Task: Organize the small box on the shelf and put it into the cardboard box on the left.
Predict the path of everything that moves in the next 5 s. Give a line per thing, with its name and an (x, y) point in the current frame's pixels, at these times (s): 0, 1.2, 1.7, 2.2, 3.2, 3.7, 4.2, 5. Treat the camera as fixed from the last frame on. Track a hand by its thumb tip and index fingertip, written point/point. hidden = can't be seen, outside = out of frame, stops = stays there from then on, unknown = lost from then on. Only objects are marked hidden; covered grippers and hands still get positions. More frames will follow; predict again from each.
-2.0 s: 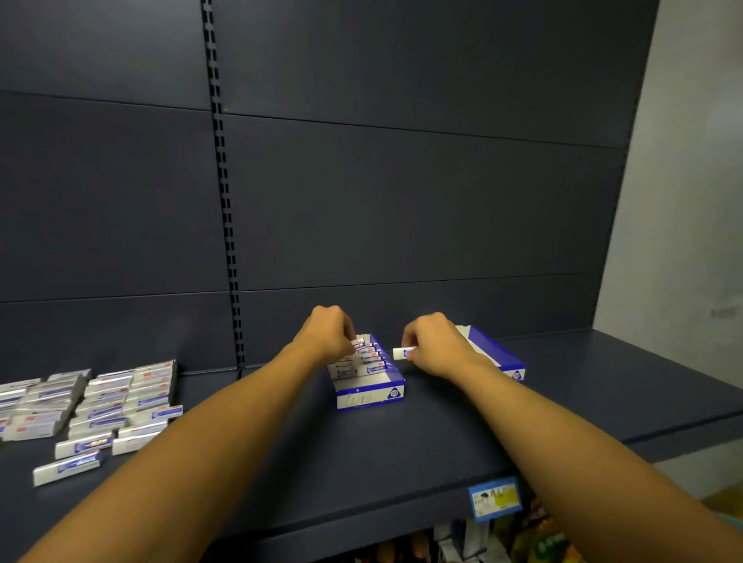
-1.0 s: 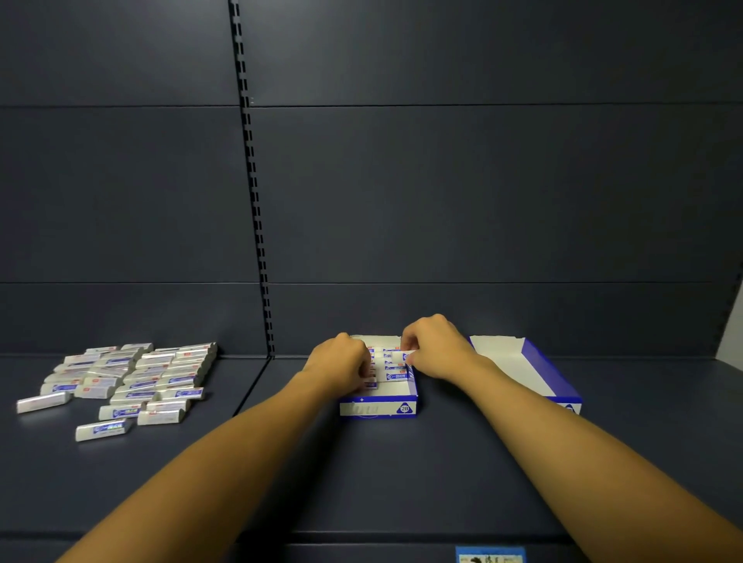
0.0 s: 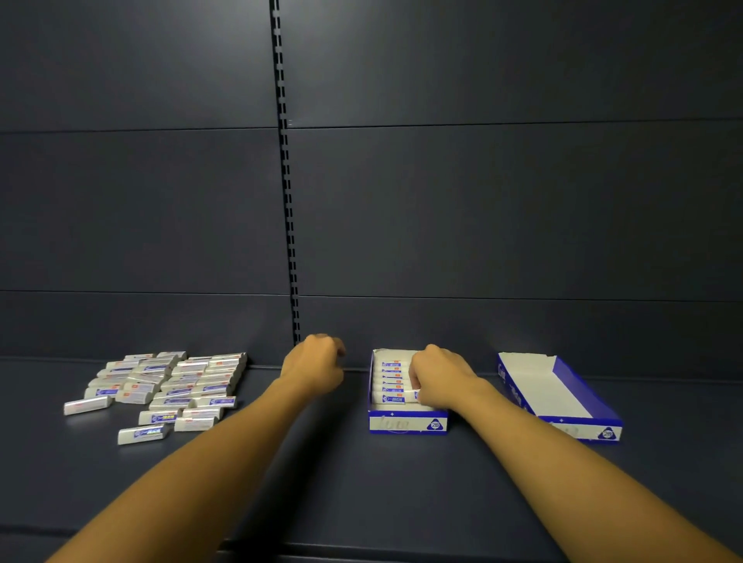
left hand: (328, 363)/(341, 349) (159, 425)/(177, 406) outside/(6, 442) outside (63, 386)/(80, 378) (80, 400)/(83, 399) (74, 404)/(79, 403) (71, 405)/(84, 394)
right hand: (419, 389)/(417, 382) (311, 388)/(303, 381) (176, 410)/(173, 403) (114, 419)/(115, 413) (126, 391)/(125, 376) (118, 389)/(124, 375) (122, 388)/(128, 382) (121, 398)/(117, 397)

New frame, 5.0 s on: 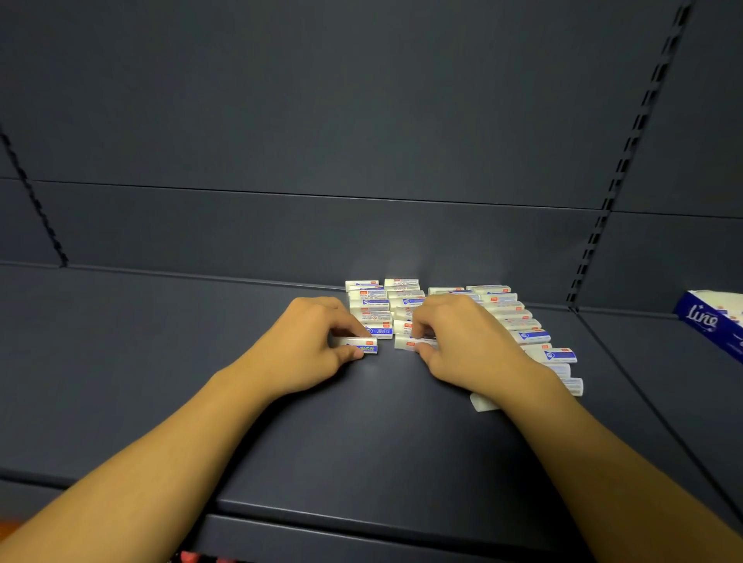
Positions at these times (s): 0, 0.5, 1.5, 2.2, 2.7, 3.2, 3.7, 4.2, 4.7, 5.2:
small white box with blue label: (355, 345) (357, 344) (476, 360) outside outside outside outside outside outside outside
small white box with blue label: (413, 344) (413, 345) (549, 368) outside outside outside outside outside outside outside
left hand: (363, 350)/(371, 335) (359, 351)/(365, 332) (476, 370)/(490, 355) outside outside outside outside (738, 323)/outside outside outside
right hand: (418, 342)/(418, 342) (411, 357)/(400, 334) (546, 377)/(538, 360) outside outside outside outside outside outside outside

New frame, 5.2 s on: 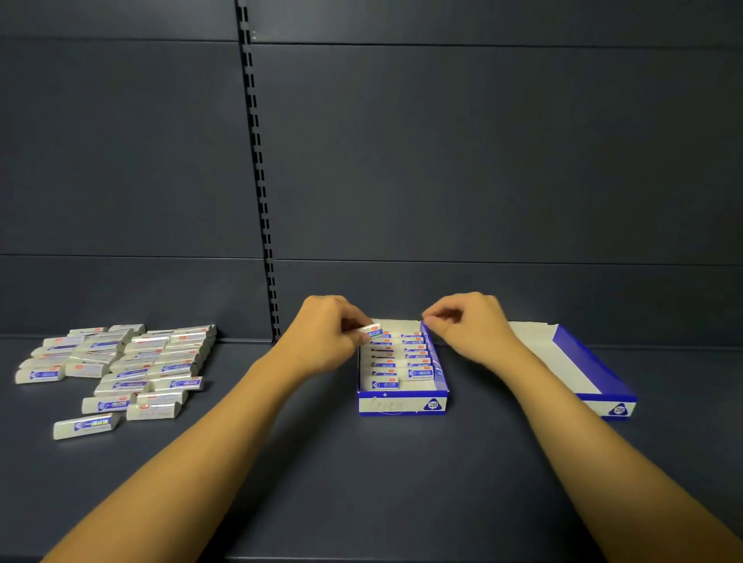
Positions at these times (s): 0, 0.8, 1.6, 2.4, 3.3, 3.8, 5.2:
small white box with blue label: (369, 331) (425, 375) (423, 384) stops
small white box with blue label: (39, 375) (39, 375) (39, 375) (39, 375) (39, 375) (39, 375) (24, 376)
small white box with blue label: (85, 369) (85, 369) (85, 369) (85, 369) (85, 369) (85, 369) (67, 378)
left hand: (368, 332)/(372, 321) (417, 374)/(423, 364) (394, 344)/(395, 329) (160, 397)/(172, 407) outside outside outside/(2, 366)
right hand: (430, 319)/(425, 319) (459, 345)/(453, 346) (453, 327)/(445, 328) (342, 367)/(330, 362) (69, 449)/(60, 442) (75, 371)/(67, 363) (76, 370)/(72, 368)

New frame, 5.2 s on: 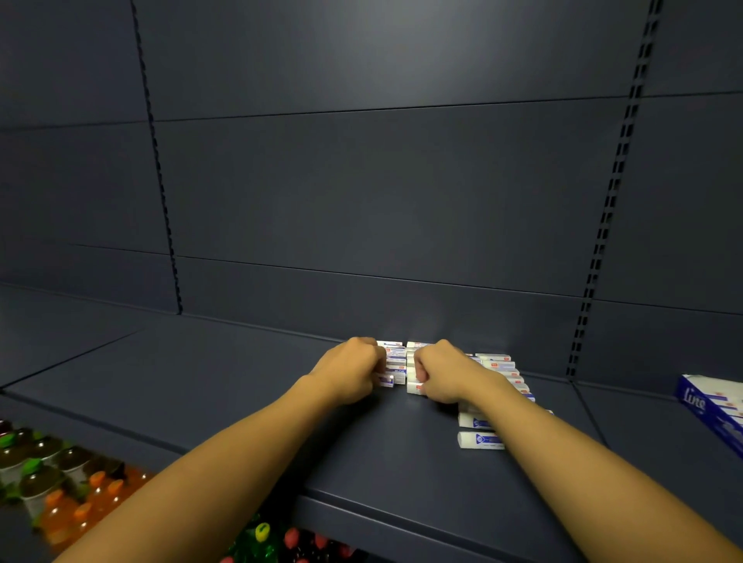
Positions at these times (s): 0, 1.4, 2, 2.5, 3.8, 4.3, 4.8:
small white box with blue label: (384, 380) (516, 376) (681, 451) outside (723, 404) (723, 405) (730, 410)
small white box with blue label: (417, 388) (590, 393) outside outside outside outside outside
left hand: (370, 374)/(375, 369) (496, 368)/(513, 369) (662, 443)/(675, 436) outside (718, 404)/(726, 397) (720, 405)/(728, 396) (730, 411)/(733, 402)
right hand: (430, 382)/(425, 380) (595, 414)/(591, 393) outside outside outside outside outside

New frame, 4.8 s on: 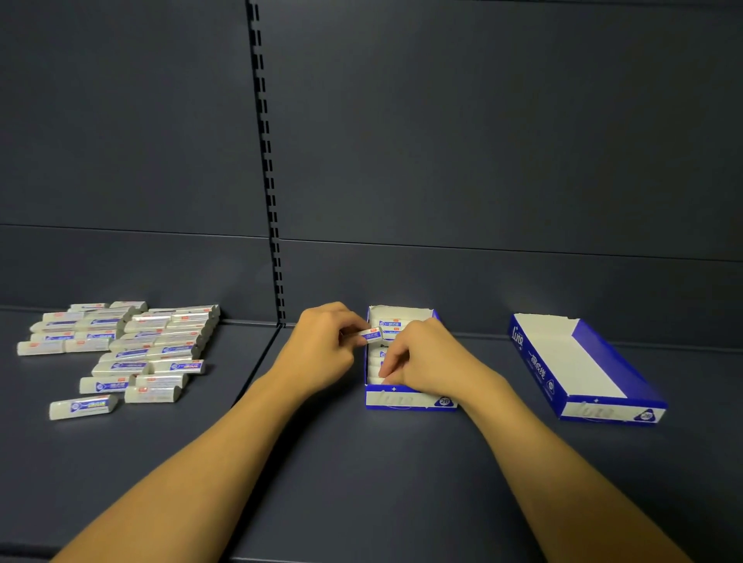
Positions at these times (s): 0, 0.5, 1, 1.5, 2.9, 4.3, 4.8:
small white box with blue label: (368, 335) (402, 338) (440, 372) (438, 380) hidden hidden hidden
left hand: (360, 337)/(368, 328) (399, 336)/(404, 327) (434, 371)/(440, 365) (425, 373)/(432, 375) (159, 347)/(160, 344) outside (1, 340)/(11, 340)
right hand: (384, 379)/(379, 375) (460, 325)/(458, 322) (467, 328)/(461, 328) (465, 329)/(459, 330) (334, 336)/(324, 324) (88, 337)/(87, 325) (92, 338)/(89, 328)

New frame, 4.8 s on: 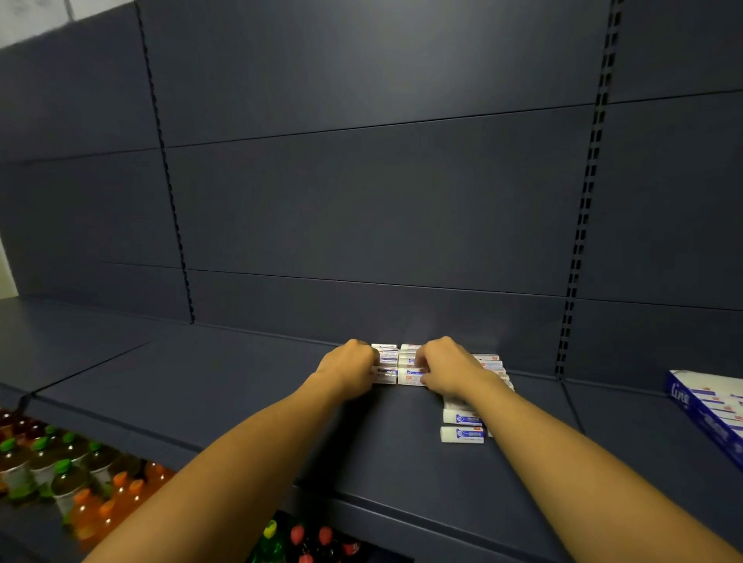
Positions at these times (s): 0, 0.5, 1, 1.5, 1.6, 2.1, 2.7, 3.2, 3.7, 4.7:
small white box with blue label: (384, 377) (383, 380) (385, 371) (361, 307) (356, 306) (346, 322) (380, 326) (466, 357) (587, 409) outside
small white box with blue label: (411, 377) (407, 380) (408, 381) (412, 382) (412, 383) (407, 384) (445, 349) (572, 394) outside outside
left hand: (370, 369)/(368, 369) (377, 373)/(366, 371) (375, 371)/(373, 364) (349, 313)/(355, 308) (345, 312)/(351, 306) (331, 324)/(338, 322) (361, 328)/(368, 328) (450, 367)/(449, 360) (569, 413)/(579, 413) outside
right hand: (432, 374)/(420, 365) (428, 377)/(421, 379) (427, 378)/(419, 378) (415, 374)/(410, 370) (416, 373)/(412, 374) (405, 379)/(409, 374) (451, 357)/(443, 347) (585, 408)/(575, 395) outside outside

